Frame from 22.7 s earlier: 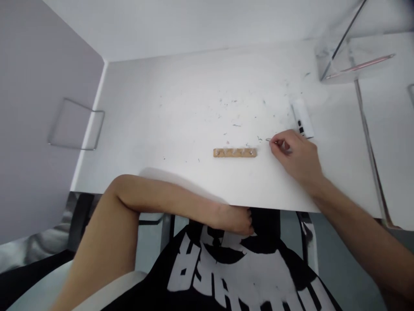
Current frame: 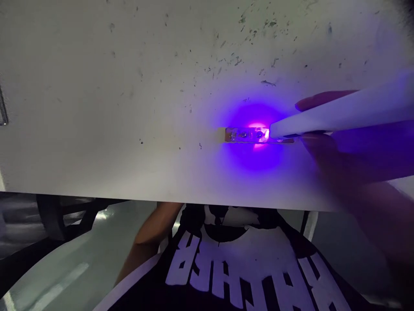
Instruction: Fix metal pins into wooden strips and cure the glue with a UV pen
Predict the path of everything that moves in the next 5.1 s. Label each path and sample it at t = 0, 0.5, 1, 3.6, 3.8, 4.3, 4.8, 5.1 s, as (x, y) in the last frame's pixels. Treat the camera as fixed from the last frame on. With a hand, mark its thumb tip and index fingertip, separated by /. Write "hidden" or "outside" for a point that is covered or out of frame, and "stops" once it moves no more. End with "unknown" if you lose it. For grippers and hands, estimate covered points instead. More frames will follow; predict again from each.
white UV pen: hidden hidden (351, 105) hidden (382, 88) (383, 70) (356, 95) (375, 78)

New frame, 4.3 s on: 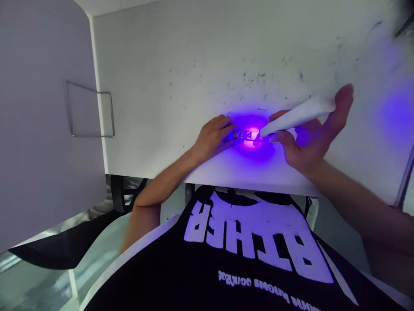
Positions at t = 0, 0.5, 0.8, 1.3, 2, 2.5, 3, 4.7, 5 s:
white UV pen: (298, 116) (299, 122) (301, 117) (300, 116) (299, 116) (298, 115) (299, 114) hidden (288, 128)
right hand: (276, 140)/(346, 101) (275, 141)/(338, 106) (276, 137)/(343, 103) (274, 143)/(338, 103) (272, 152)/(342, 103) (272, 154)/(340, 104) (273, 146)/(337, 99) unknown

